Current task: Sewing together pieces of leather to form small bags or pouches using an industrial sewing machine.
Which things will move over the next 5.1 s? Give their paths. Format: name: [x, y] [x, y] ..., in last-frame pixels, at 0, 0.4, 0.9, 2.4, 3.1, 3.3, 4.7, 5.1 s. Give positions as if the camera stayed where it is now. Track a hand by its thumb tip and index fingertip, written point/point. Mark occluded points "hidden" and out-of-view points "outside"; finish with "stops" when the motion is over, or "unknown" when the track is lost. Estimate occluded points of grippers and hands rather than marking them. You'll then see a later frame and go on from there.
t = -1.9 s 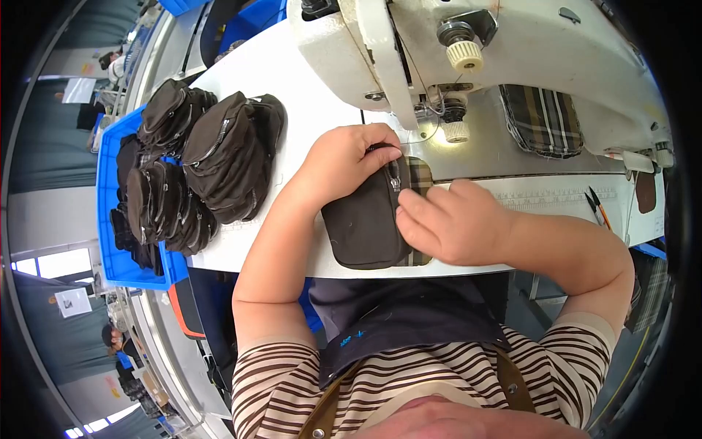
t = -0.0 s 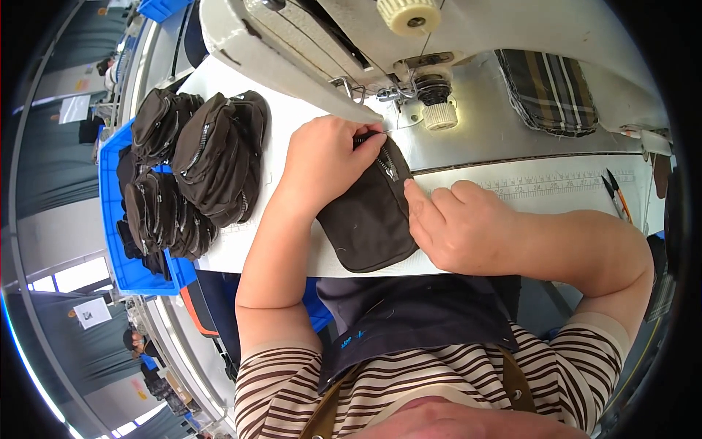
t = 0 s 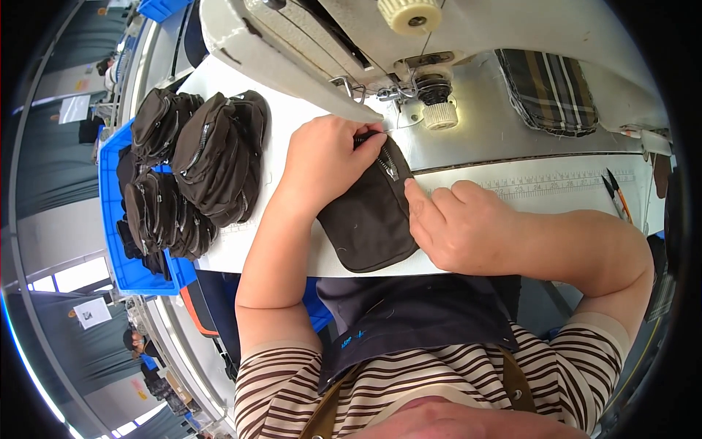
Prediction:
dark brown zippered pouch panel with plaid lining: [367, 205] [372, 207] [378, 199] [356, 127] [356, 116] [355, 117] [349, 101] [349, 99]
left hand: [379, 140]/[368, 130] [380, 141]/[371, 134] [385, 173]/[390, 145] [389, 165]/[400, 128] [387, 155]/[396, 121] [388, 158]/[401, 129] [379, 128]/[394, 105] [380, 131]/[395, 113]
right hand: [434, 223]/[431, 205] [439, 221]/[433, 207] [440, 214]/[431, 197] [428, 179]/[421, 152] [429, 166]/[422, 140] [429, 182]/[417, 157] [423, 160]/[412, 134] [421, 170]/[405, 137]

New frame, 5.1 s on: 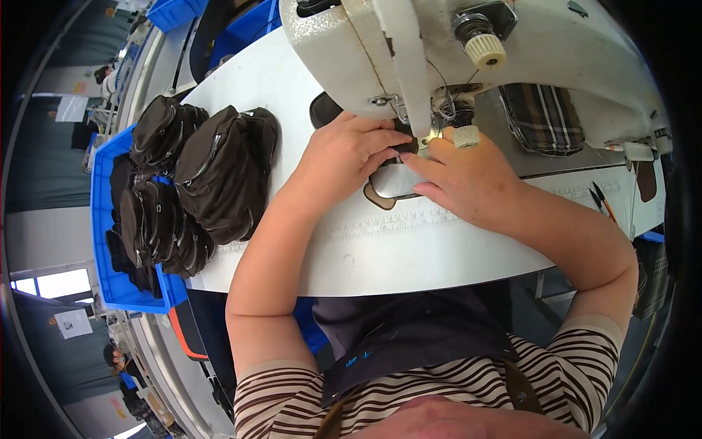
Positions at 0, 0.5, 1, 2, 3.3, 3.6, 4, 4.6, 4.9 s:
left hand: [388, 154]/[403, 138] [388, 148]/[399, 133] [389, 141]/[397, 128] [377, 177]/[389, 138] [383, 145]/[386, 126] [397, 142]/[394, 130] [392, 143]/[390, 121] [395, 143]/[403, 121] [390, 139]/[389, 127]
right hand: [425, 192]/[411, 161] [418, 191]/[411, 156] [416, 189]/[406, 149] [419, 181]/[417, 147] [411, 154]/[425, 149] [418, 144]/[426, 139] [420, 136]/[425, 134] [411, 142]/[413, 138] [410, 145]/[410, 140]

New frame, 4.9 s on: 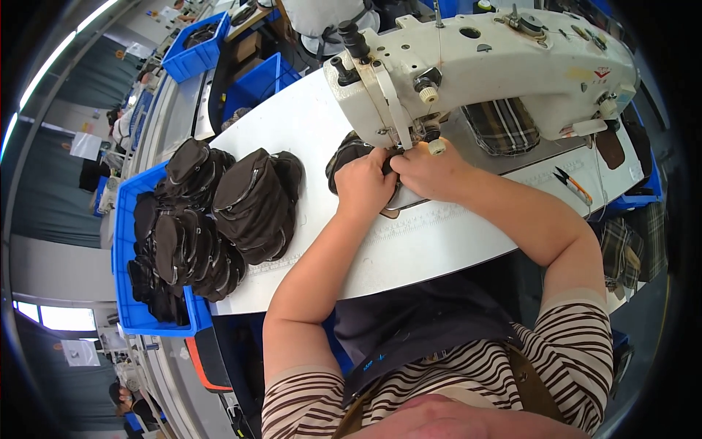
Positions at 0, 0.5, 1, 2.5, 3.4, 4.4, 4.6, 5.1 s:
left hand: [389, 169]/[387, 159] [396, 169]/[390, 155] [397, 174]/[404, 158] [391, 171]/[395, 161] [392, 171]/[401, 160] [394, 170]/[396, 163] stops
right hand: [405, 171]/[404, 167] [411, 162]/[409, 160] [419, 177]/[419, 175] [433, 188]/[409, 176] [434, 192]/[413, 183] [433, 191]/[409, 176] [434, 191]/[409, 177] [433, 183]/[412, 171]

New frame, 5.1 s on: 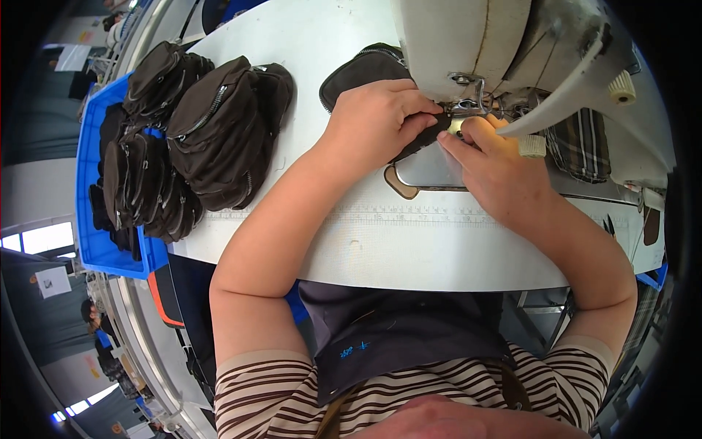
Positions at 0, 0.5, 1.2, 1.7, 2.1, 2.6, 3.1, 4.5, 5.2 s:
dark brown zippered pouch panel with plaid lining: [382, 99] [382, 122] [381, 112] [382, 114] [380, 119] [384, 126] [381, 124] [383, 133] [385, 133]
left hand: [426, 121]/[428, 113] [426, 127]/[427, 116] [425, 119]/[427, 111] [430, 120]/[428, 117] [430, 127]/[425, 112] [413, 177]/[432, 132] [419, 162]/[431, 141] [413, 161]/[442, 142] [421, 167]/[448, 143]
right hand: [470, 162]/[450, 138] [470, 163]/[448, 141] [467, 165]/[441, 138] [467, 165]/[444, 142] [471, 168]/[450, 143] [466, 177]/[447, 152] [466, 188]/[445, 162] [455, 208]/[442, 181] [451, 209]/[441, 185]

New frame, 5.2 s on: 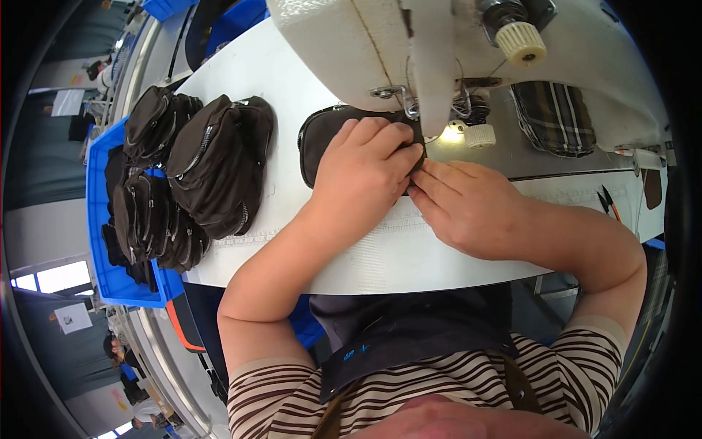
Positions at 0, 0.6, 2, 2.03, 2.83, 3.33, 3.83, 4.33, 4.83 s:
dark brown zippered pouch panel with plaid lining: [360, 148] [353, 132] [355, 119] [356, 118] [354, 119] [353, 115] [353, 114] [353, 123] [361, 130]
left hand: [400, 174]/[421, 146] [399, 153]/[409, 126] [394, 137]/[402, 125] [395, 138]/[404, 126] [400, 139]/[404, 129] [398, 126]/[394, 117] [393, 138]/[387, 120] [389, 141]/[390, 128] [394, 158]/[409, 136]
right hand: [434, 210]/[421, 189] [435, 198]/[414, 170] [434, 192]/[414, 165] [433, 192]/[415, 165] [434, 192]/[415, 168] [434, 187]/[416, 162] [433, 181]/[405, 155] [434, 179]/[411, 157] [440, 193]/[408, 175]

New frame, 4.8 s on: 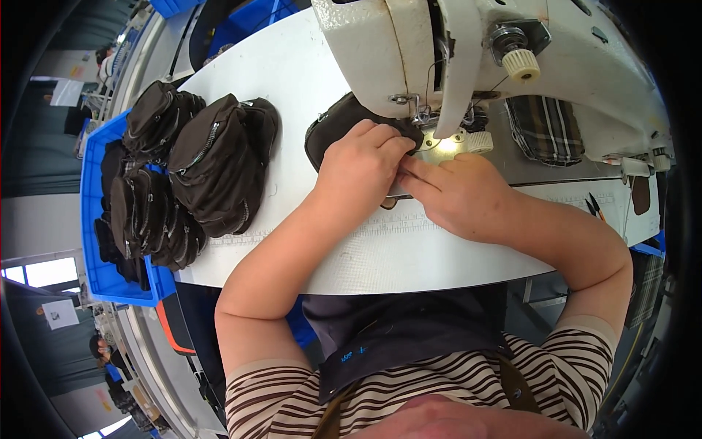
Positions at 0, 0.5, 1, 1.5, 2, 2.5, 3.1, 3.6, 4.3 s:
dark brown zippered pouch panel with plaid lining: [362, 136] [359, 140] [361, 137] [361, 138] [357, 149] [352, 148] stops
left hand: [392, 164]/[407, 143] [387, 174]/[400, 151] [387, 130]/[393, 119] [388, 134]/[385, 127] [398, 154]/[405, 138] [389, 149]/[398, 131] [380, 164]/[392, 136] [382, 154]/[400, 137] [385, 163]/[406, 143]
right hand: [435, 199]/[406, 180] [433, 194]/[419, 178] [437, 188]/[432, 181] [434, 191]/[432, 181] [431, 190]/[427, 179] [437, 165]/[420, 150] [435, 167]/[416, 153] [431, 181]/[406, 152] [429, 179]/[420, 166]

